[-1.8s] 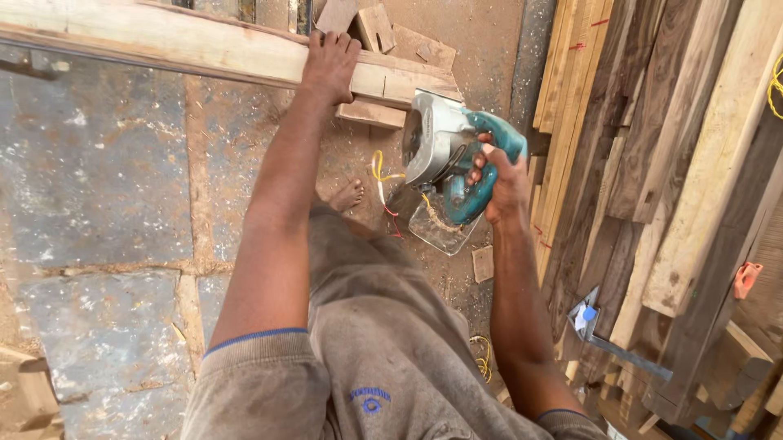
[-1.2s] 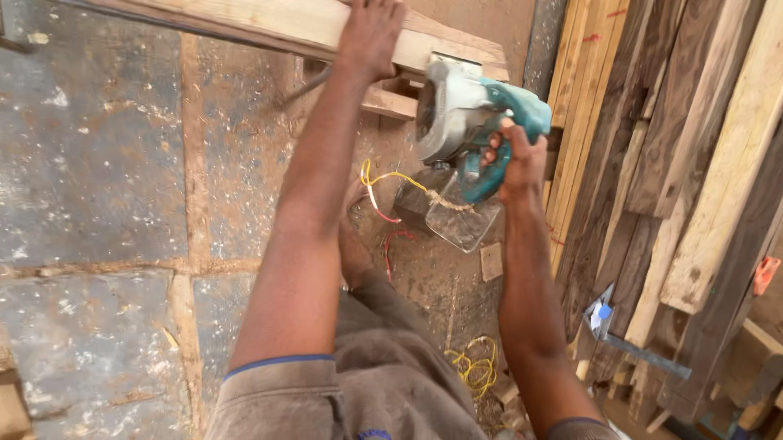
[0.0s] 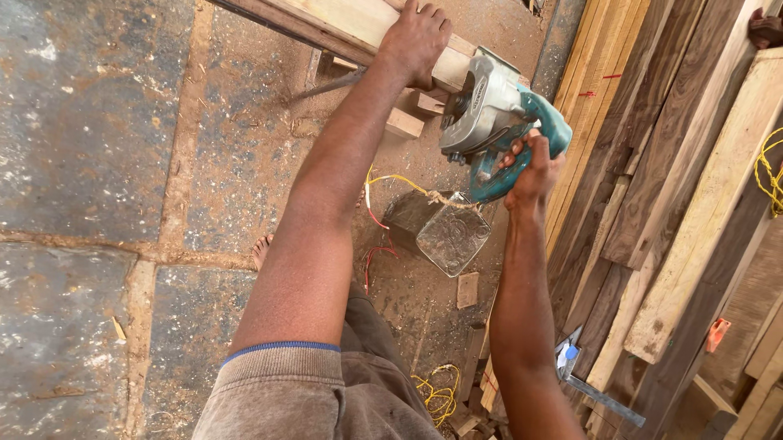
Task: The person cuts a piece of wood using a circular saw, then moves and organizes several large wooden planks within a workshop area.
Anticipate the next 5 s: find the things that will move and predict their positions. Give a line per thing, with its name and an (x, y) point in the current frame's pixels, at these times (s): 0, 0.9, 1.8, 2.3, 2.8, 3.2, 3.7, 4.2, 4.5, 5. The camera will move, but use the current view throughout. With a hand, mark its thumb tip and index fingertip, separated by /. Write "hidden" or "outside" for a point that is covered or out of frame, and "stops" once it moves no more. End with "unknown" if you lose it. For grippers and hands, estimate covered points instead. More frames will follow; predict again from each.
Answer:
teal and silver circular saw: (499, 127) (507, 107) (519, 84) (531, 62) (545, 25) (630, 77) (682, 242) (634, 232) (650, 216) (567, 98)
long pale wooden beam: (324, 17) (308, 7) outside outside outside outside outside outside outside outside
left hand: (428, 89)/(437, 24) (430, 91)/(438, 24) (427, 93)/(438, 28) (428, 91)/(440, 30) (428, 91)/(437, 30) (420, 90)/(428, 35) (409, 48)/outside (376, 55)/outside (396, 6)/outside (423, 19)/outside
right hand: (531, 133)/(525, 140) (544, 109)/(536, 117) (552, 84)/(545, 87) (563, 55)/(555, 62) (572, 13)/(565, 19) (679, 90)/(660, 79) (718, 260)/(712, 249) (687, 255)/(670, 245) (700, 235)/(681, 226) (608, 100)/(594, 102)

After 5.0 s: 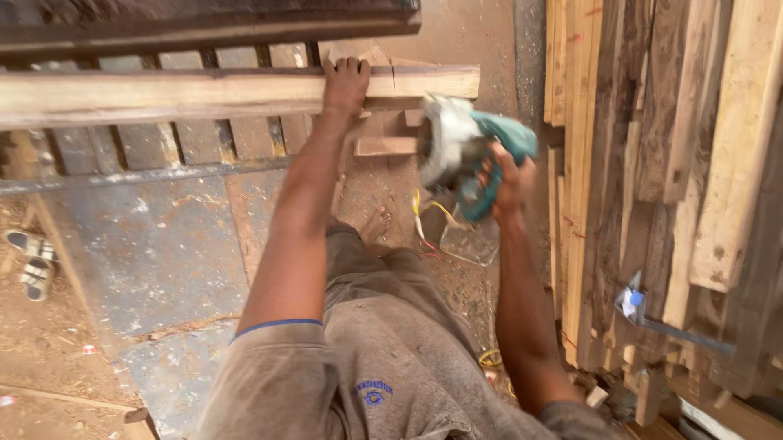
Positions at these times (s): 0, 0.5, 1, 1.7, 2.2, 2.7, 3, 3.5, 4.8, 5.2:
teal and silver circular saw: (469, 153) (436, 160) (427, 159) (424, 154) (423, 145) (423, 134) (424, 127) stops
long pale wooden beam: (196, 95) (215, 106) (226, 102) (243, 102) (250, 102) (256, 102) (256, 101) (249, 102) (268, 102) (270, 102)
right hand: (497, 147)/(494, 145) (458, 148)/(456, 155) (451, 146)/(447, 146) (448, 150)/(448, 154) (449, 143)/(447, 150) (448, 129)/(447, 136) (448, 120)/(444, 121) (448, 124)/(444, 118) (447, 136)/(443, 130) (447, 125)/(442, 123)

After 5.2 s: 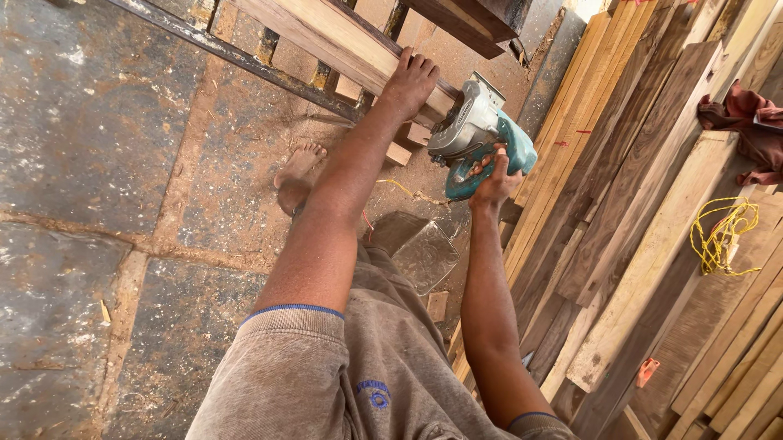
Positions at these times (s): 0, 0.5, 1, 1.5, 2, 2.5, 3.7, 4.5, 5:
teal and silver circular saw: (480, 134) (481, 136) (486, 136) (492, 140) (490, 140) (494, 142) (512, 118) (527, 301) (499, 255)
long pale wooden beam: (330, 37) (312, 30) outside outside outside outside outside (259, 9) (265, 5)
left hand: (406, 95)/(435, 65) (406, 93)/(434, 68) (406, 103)/(433, 70) (399, 101)/(429, 71) (400, 101)/(429, 70) (401, 104)/(430, 72) (397, 110)/(426, 75) (395, 131)/(423, 95) (406, 113)/(422, 75)
right hand: (502, 150)/(495, 146) (504, 146)/(499, 147) (503, 144)/(497, 147) (498, 147)/(493, 143) (489, 152)/(490, 137) (505, 135)/(497, 136) (535, 95)/(523, 97) (554, 296)/(547, 288) (523, 252)/(515, 246)

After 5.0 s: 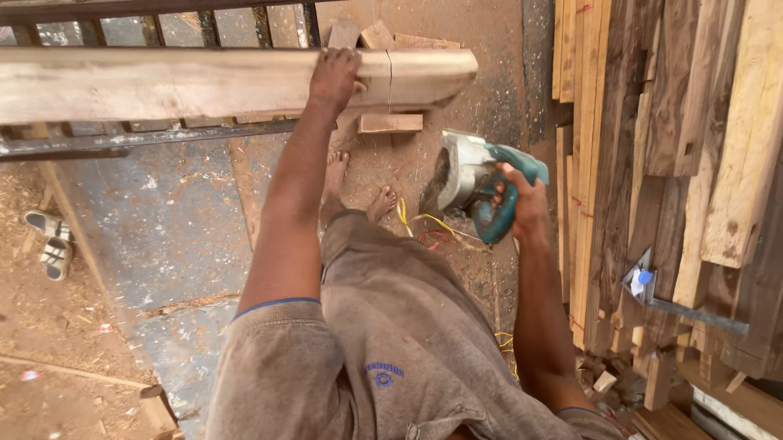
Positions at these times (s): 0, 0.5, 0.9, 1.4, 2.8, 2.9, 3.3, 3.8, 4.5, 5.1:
teal and silver circular saw: (486, 183) (439, 157) (415, 150) (392, 151) (374, 113) (373, 99) (450, 102) (512, 198) (499, 202) (508, 201)
long pale wooden beam: (202, 83) (217, 76) (210, 86) (218, 85) (269, 84) (264, 81) (204, 87) (267, 90) (237, 80) (142, 96)
left hand: (361, 95)/(357, 53) (344, 92)/(344, 49) (360, 118)/(354, 52) (358, 112)/(354, 51) (354, 92)/(357, 52) (352, 93)/(356, 52) (355, 111)/(346, 53) (341, 127)/(326, 62) (329, 125)/(316, 56) (330, 112)/(317, 56)
right hand: (505, 170)/(500, 166) (467, 153)/(465, 145) (467, 128)/(448, 136) (454, 123)/(437, 132) (450, 84)/(438, 100) (450, 69)/(437, 86) (502, 98)/(492, 99) (527, 213)/(522, 215) (512, 218)/(504, 213) (515, 211)/(526, 213)

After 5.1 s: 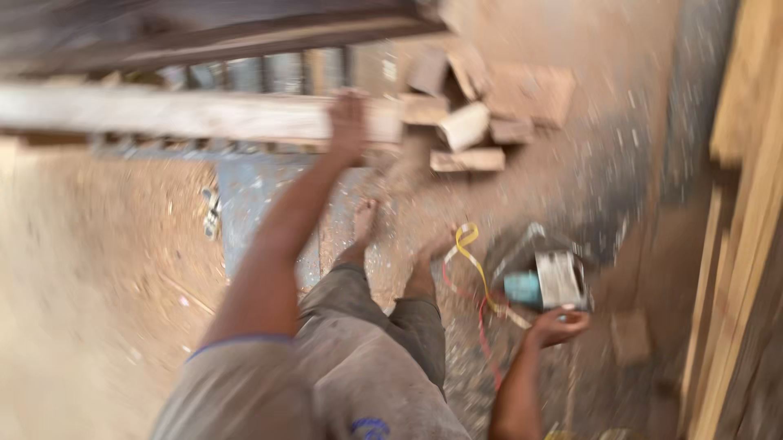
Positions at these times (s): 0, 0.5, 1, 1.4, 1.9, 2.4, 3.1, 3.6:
teal and silver circular saw: (551, 285) (459, 285) hidden hidden hidden hidden hidden hidden
long pale wooden beam: (184, 117) (206, 113) (160, 138) (184, 158) (258, 322) (257, 436) outside outside
left hand: (363, 143)/(356, 88) (337, 243)/(330, 215) (182, 167)/(216, 169) (183, 168)/(221, 160) (259, 328)/(295, 303) outside/(283, 417) outside outside
right hand: (571, 298)/(589, 306) (380, 82)/(380, 92) (358, 166)/(385, 168) (375, 209)/(398, 212) (315, 244)/(347, 231) (158, 365)/(184, 335) outside outside

